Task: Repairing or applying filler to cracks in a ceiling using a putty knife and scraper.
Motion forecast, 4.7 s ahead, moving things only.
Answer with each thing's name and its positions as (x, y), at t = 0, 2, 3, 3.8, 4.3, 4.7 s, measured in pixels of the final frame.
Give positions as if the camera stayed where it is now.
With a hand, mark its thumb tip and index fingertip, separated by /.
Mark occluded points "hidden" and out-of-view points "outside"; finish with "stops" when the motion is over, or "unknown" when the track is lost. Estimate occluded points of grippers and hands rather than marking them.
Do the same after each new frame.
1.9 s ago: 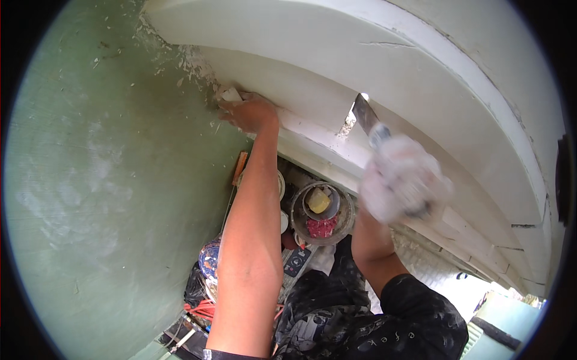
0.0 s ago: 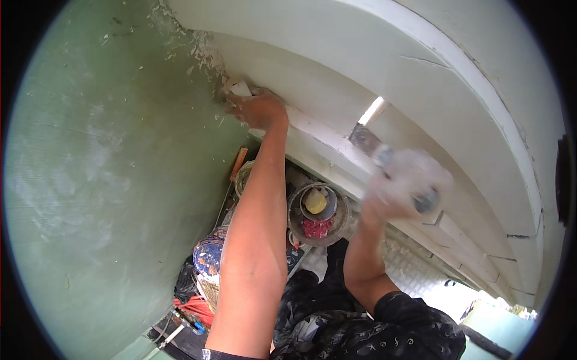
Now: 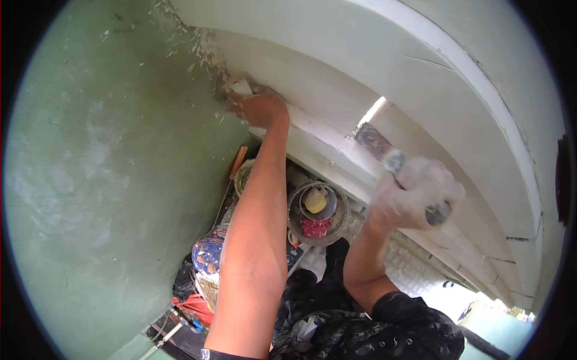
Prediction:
metal putty knife: (391, 159) (456, 296) (471, 294) (459, 309) (463, 300) (462, 287)
folded piece of whitish sandpaper: (242, 87) (391, 187) (442, 239) (432, 217) (430, 229) (417, 267)
left hand: (256, 90)/(226, 95) (381, 197)/(398, 175) (429, 246)/(447, 233) (420, 229)/(432, 204) (420, 241)/(436, 219) (412, 272)/(423, 255)
right hand: (400, 154)/(407, 172) (449, 291)/(453, 299) (469, 285)/(469, 295) (458, 301)/(457, 311) (461, 294)/(463, 301) (455, 292)/(462, 289)

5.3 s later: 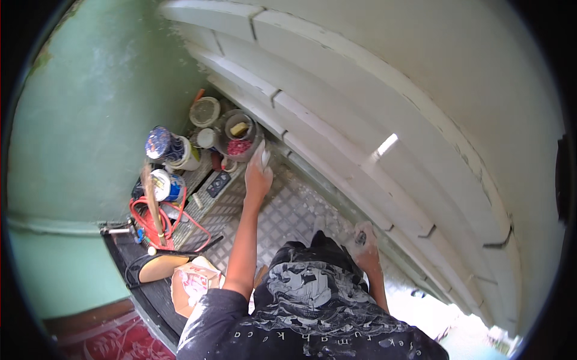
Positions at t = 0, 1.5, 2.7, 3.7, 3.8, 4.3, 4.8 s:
metal putty knife: (360, 237) (401, 263) (406, 274) (419, 314) (424, 312) (430, 286) (421, 270)
folded piece of whitish sandpaper: (266, 158) (368, 255) (397, 251) (382, 291) (385, 289) (402, 295) (405, 307)
left hand: (263, 168)/(261, 143) (369, 261)/(366, 245) (401, 256)/(401, 251) (382, 295)/(383, 286) (384, 294)/(386, 286) (404, 298)/(404, 291) (408, 309)/(408, 302)
right hand: (354, 240)/(359, 234) (396, 269)/(403, 261) (406, 282)/(408, 277) (420, 316)/(418, 315) (424, 314)/(422, 314) (426, 295)/(428, 292) (418, 279)/(419, 276)

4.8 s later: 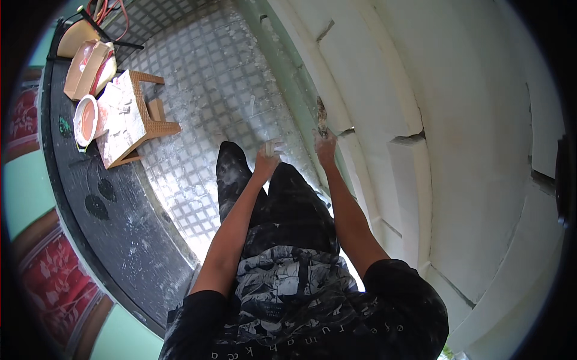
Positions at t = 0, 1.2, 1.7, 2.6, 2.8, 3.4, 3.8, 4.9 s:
metal putty knife: (322, 122) (301, 67) (300, 55) (262, 7) outside outside outside outside
folded piece of whitish sandpaper: (270, 148) (231, 123) (203, 86) (201, 26) (199, 22) outside outside outside
left hand: (276, 156)/(278, 141) (235, 128)/(235, 114) (205, 93)/(208, 81) (206, 29)/(208, 21) (203, 26)/(205, 18) (206, 2)/outside outside outside
right hand: (313, 133)/(317, 134) (292, 73)/(297, 76) (287, 61)/(289, 65) (252, 10)/(260, 13) (246, 1)/(254, 5) outside outside outside

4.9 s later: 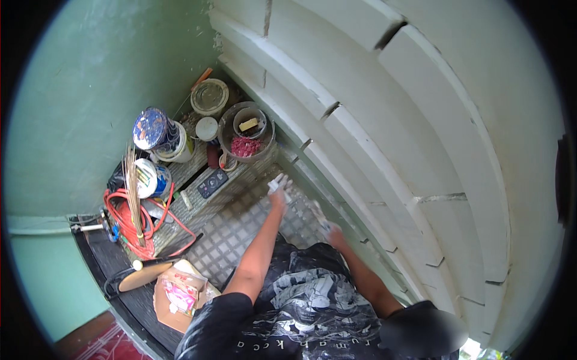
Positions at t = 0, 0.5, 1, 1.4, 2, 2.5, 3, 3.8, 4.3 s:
metal putty knife: (322, 220) (367, 267) (377, 277) (379, 276) (380, 269) (374, 265) (358, 276) (354, 266) (362, 273)
left hand: (286, 186)/(280, 175) (326, 185)/(330, 169) (332, 203)/(341, 184) (376, 269)/(384, 261) (344, 253)/(356, 240) (344, 220)/(362, 212) (306, 181)/(318, 172) (301, 180)/(309, 175) (343, 225)/(348, 217)
right hand: (317, 232)/(321, 225) (360, 272)/(361, 273) (371, 282)/(372, 284) (374, 281)/(376, 281) (377, 276)/(379, 274) (371, 273)/(374, 269) (355, 285)/(357, 282) (348, 273)/(354, 271) (357, 279)/(361, 277)

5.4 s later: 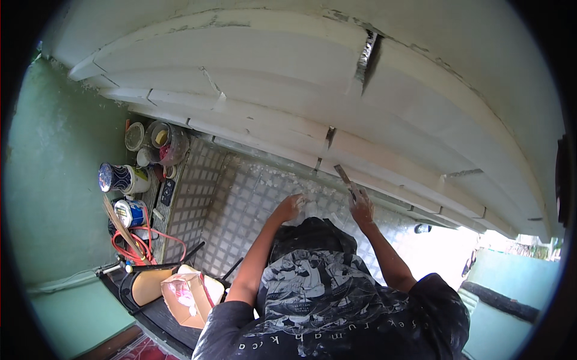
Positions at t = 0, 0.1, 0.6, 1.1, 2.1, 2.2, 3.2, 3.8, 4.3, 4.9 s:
metal putty knife: (348, 183) (339, 185) (323, 186) (335, 173) (337, 179) (334, 179) (323, 178) (324, 194) (352, 181) (349, 179)
folded piece of whitish sandpaper: (301, 202) (294, 204) (277, 230) (274, 239) (282, 232) (282, 233) (278, 237) stops
left hand: (297, 208)/(307, 199) (292, 210)/(300, 202) (282, 236)/(284, 223) (280, 242)/(280, 230) (292, 234)/(287, 223) (291, 234)/(287, 223) (285, 238)/(281, 227) stops
right hand: (349, 197)/(351, 184) (343, 197)/(344, 186) (328, 199)/(330, 181) (326, 184)/(333, 174) (337, 194)/(334, 183) (336, 194)/(333, 183) (324, 189)/(318, 178) (326, 206)/(319, 196) (346, 193)/(345, 183) (347, 190)/(346, 182)

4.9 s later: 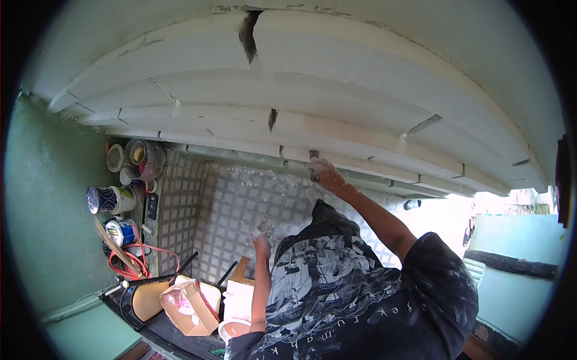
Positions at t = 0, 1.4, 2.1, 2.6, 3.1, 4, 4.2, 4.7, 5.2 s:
metal putty knife: (314, 162) (350, 171) (350, 171) (357, 169) (353, 170) (399, 180) (403, 180) (412, 185) (426, 187)
folded piece of whitish sandpaper: (257, 233) (258, 231) (260, 239) (280, 239) (303, 230) (357, 181) stops
left hand: (267, 231)/(261, 221) (267, 229)/(262, 220) (273, 237)/(268, 228) (291, 236)/(285, 229) (312, 230)/(307, 220) (349, 193)/(362, 175) (349, 190)/(361, 170) stops
right hand: (313, 173)/(310, 165) (345, 181)/(341, 174) (346, 180)/(346, 174) (355, 181)/(352, 177) (349, 186)/(347, 178) (397, 188)/(399, 183) (400, 188)/(400, 183) (411, 190)/(412, 187) (421, 191)/(423, 188)

